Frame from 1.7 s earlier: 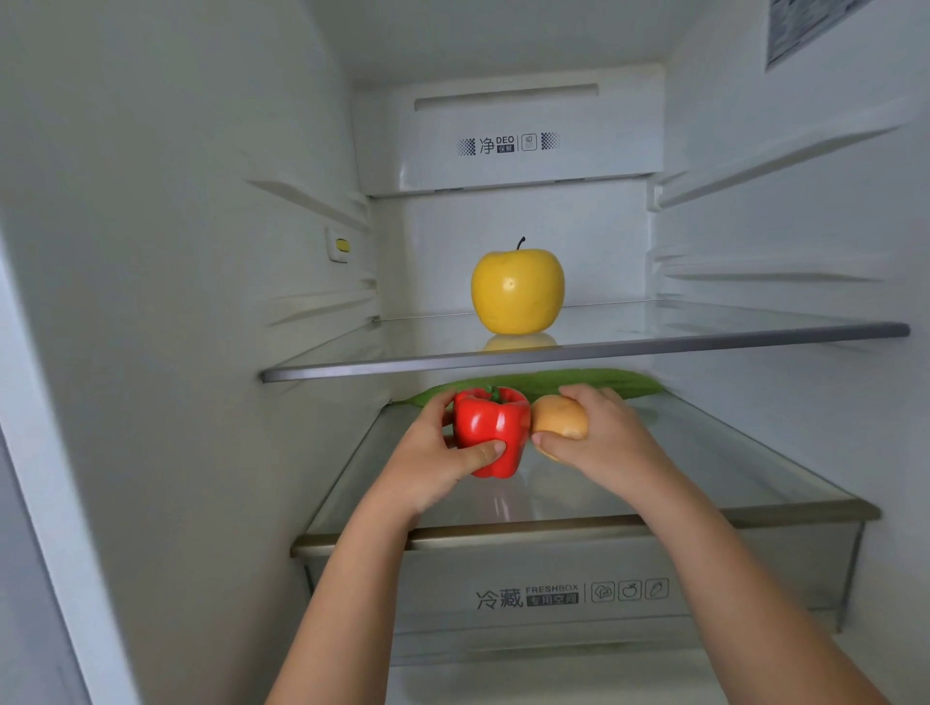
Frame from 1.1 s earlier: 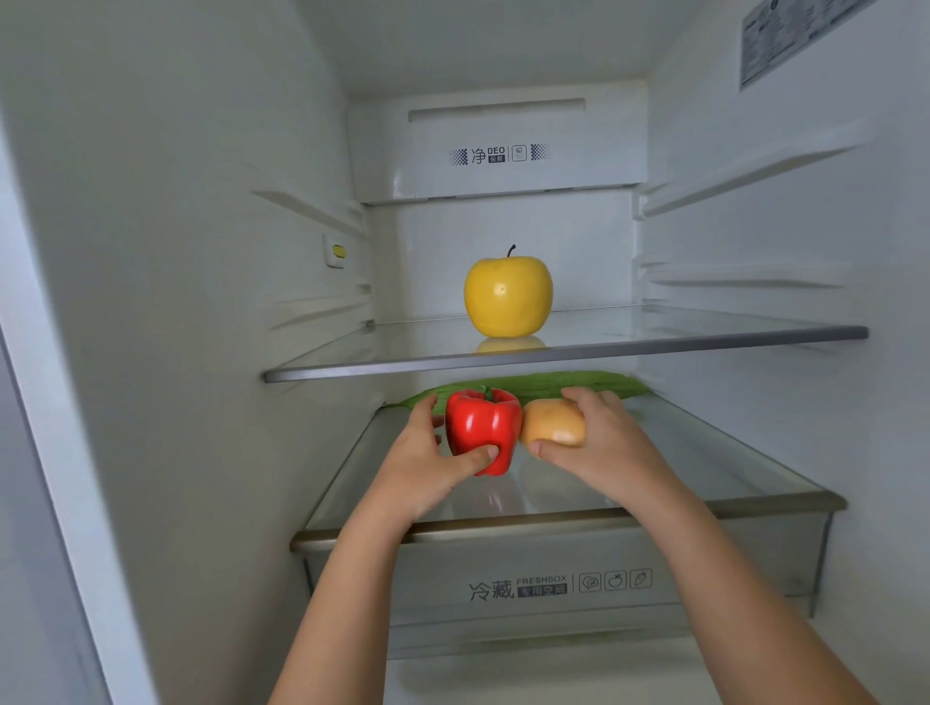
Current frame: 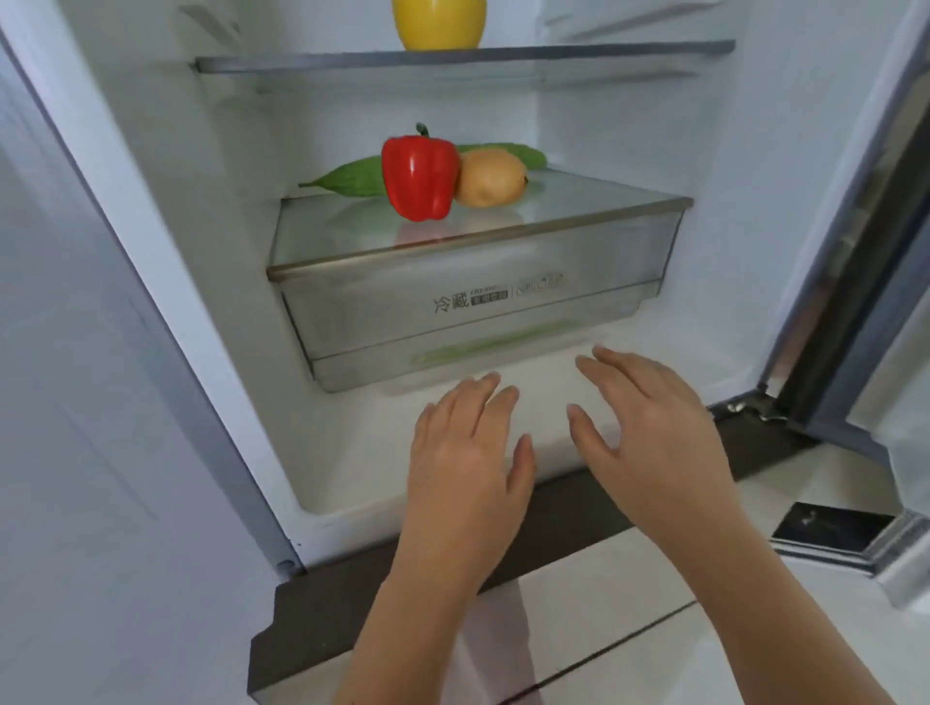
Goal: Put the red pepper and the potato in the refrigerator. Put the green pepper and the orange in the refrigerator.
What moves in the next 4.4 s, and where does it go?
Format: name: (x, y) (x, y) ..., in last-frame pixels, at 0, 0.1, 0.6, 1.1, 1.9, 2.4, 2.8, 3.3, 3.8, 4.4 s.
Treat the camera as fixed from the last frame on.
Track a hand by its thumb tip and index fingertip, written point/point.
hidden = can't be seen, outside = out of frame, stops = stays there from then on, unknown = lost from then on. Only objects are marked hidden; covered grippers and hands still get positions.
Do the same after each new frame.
left hand: (522, 437)/(509, 394) (553, 476)/(541, 429) outside/(916, 601) unknown
right hand: (575, 402)/(585, 364) (612, 441)/(617, 399) outside unknown

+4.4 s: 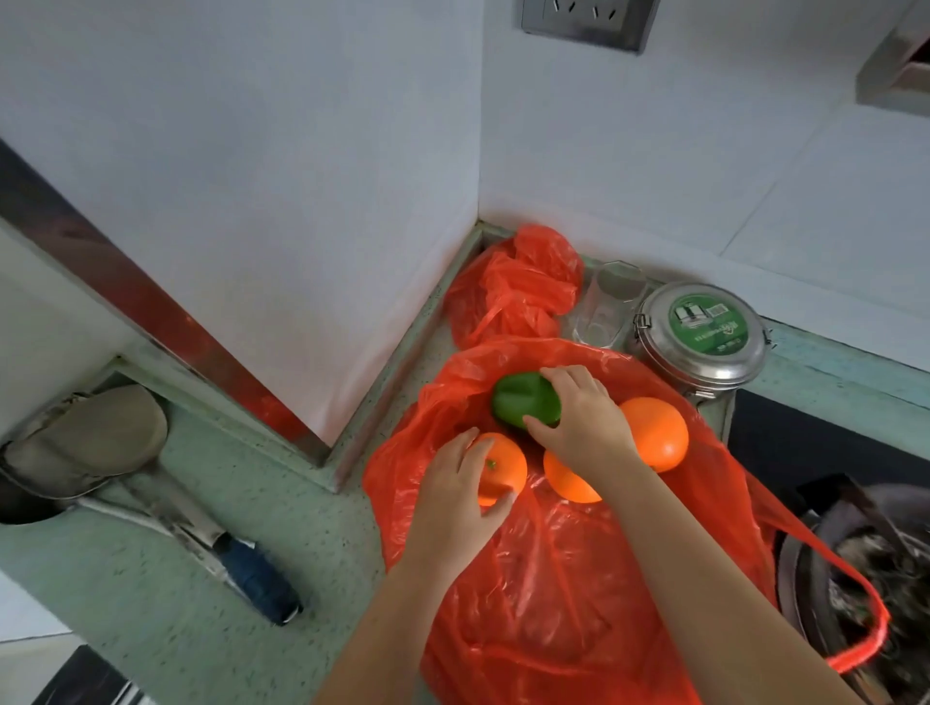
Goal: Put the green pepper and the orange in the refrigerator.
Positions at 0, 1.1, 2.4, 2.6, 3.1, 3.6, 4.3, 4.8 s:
green bell pepper: (526, 400) (569, 417) outside outside hidden hidden hidden hidden
orange: (493, 468) (489, 490) outside hidden hidden hidden hidden hidden
left hand: (512, 500)/(492, 444) (530, 528)/(471, 439) outside unknown
right hand: (525, 414)/(542, 362) (551, 454)/(601, 364) outside outside unknown

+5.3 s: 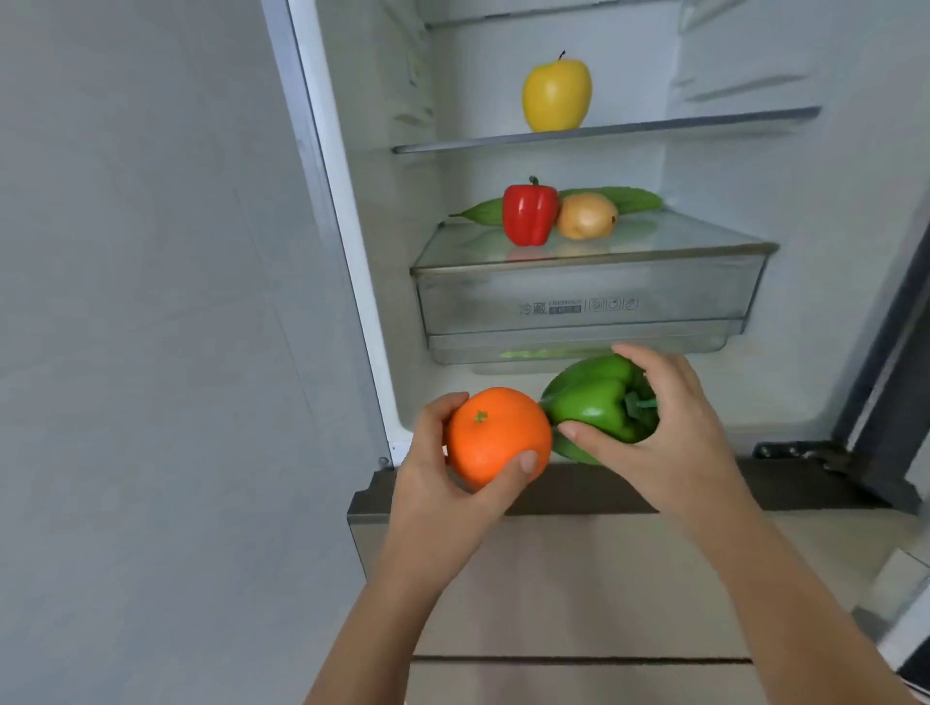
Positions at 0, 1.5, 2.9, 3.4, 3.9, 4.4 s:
green bell pepper: (600, 406) (643, 196) (644, 179) stops
orange: (498, 439) (530, 219) (512, 101) (496, 104) (500, 111) (498, 97)
left hand: (534, 469)/(482, 400) (550, 234)/(523, 201) (530, 95)/(497, 67) (521, 89)/(481, 66) (520, 92)/(483, 64) (542, 156)/(525, 122)
right hand: (564, 431)/(604, 343) (614, 192)/(659, 157) (575, 197)/(614, 145) (536, 199)/(564, 149) (535, 205)/(560, 158) (557, 228)/(571, 183)

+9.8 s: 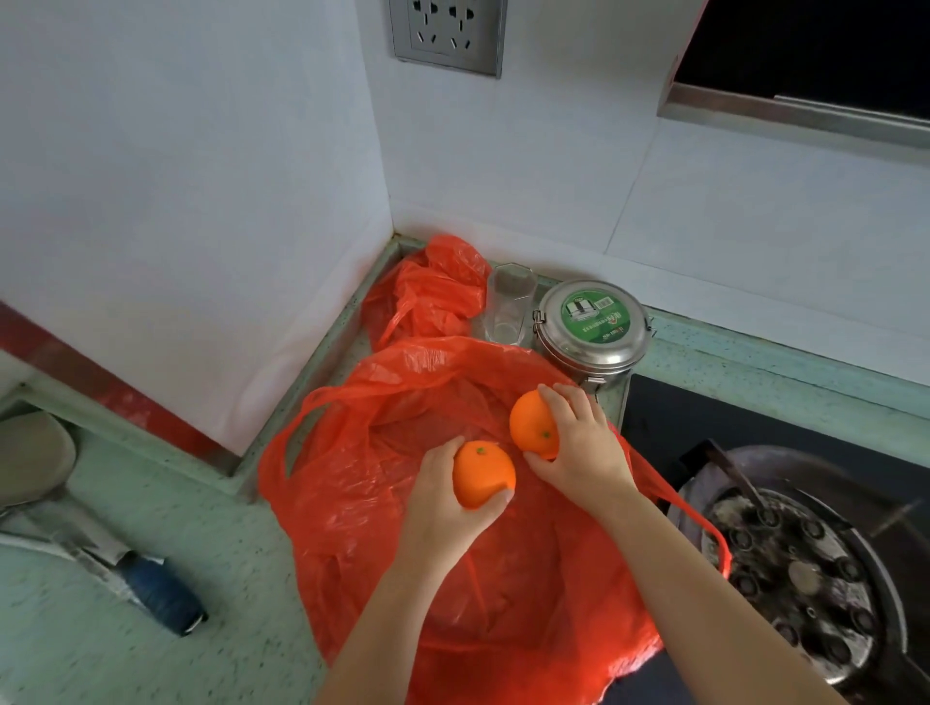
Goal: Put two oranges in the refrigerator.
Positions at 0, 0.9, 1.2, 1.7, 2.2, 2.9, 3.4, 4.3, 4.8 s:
orange: (482, 474) outside outside hidden hidden hidden hidden hidden hidden
orange: (539, 422) (578, 662) outside hidden hidden hidden hidden hidden hidden
left hand: (510, 488)/(465, 429) outside/(394, 702) outside unknown
right hand: (525, 449)/(540, 379) outside/(578, 581) outside unknown

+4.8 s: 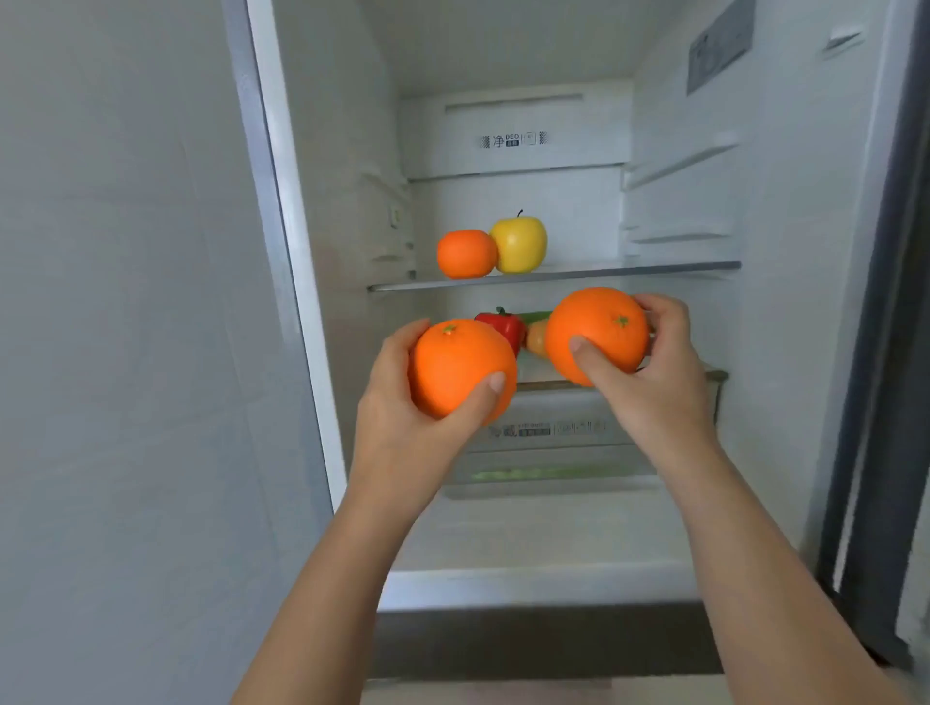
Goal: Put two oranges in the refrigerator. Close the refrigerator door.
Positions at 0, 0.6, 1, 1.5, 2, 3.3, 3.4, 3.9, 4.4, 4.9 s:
orange: (462, 371) (541, 238) (576, 237) (590, 243) stops
orange: (597, 336) (630, 227) (658, 229) (648, 235) stops
left hand: (498, 382)/(440, 315) (569, 241)/(519, 191) (602, 232)/(562, 193) (612, 236)/(580, 195) (608, 237)/(578, 193) (586, 248)/(561, 216) (578, 264)/(555, 241) (549, 382)/(540, 348) (612, 584)/(593, 527) outside
right hand: (570, 339)/(626, 289) (605, 225)/(659, 182) (638, 219)/(682, 193) (626, 220)/(668, 203) (627, 218)/(660, 199) (629, 226)/(664, 187) (622, 241)/(650, 205) (591, 369)/(615, 332) (697, 589)/(711, 518) outside

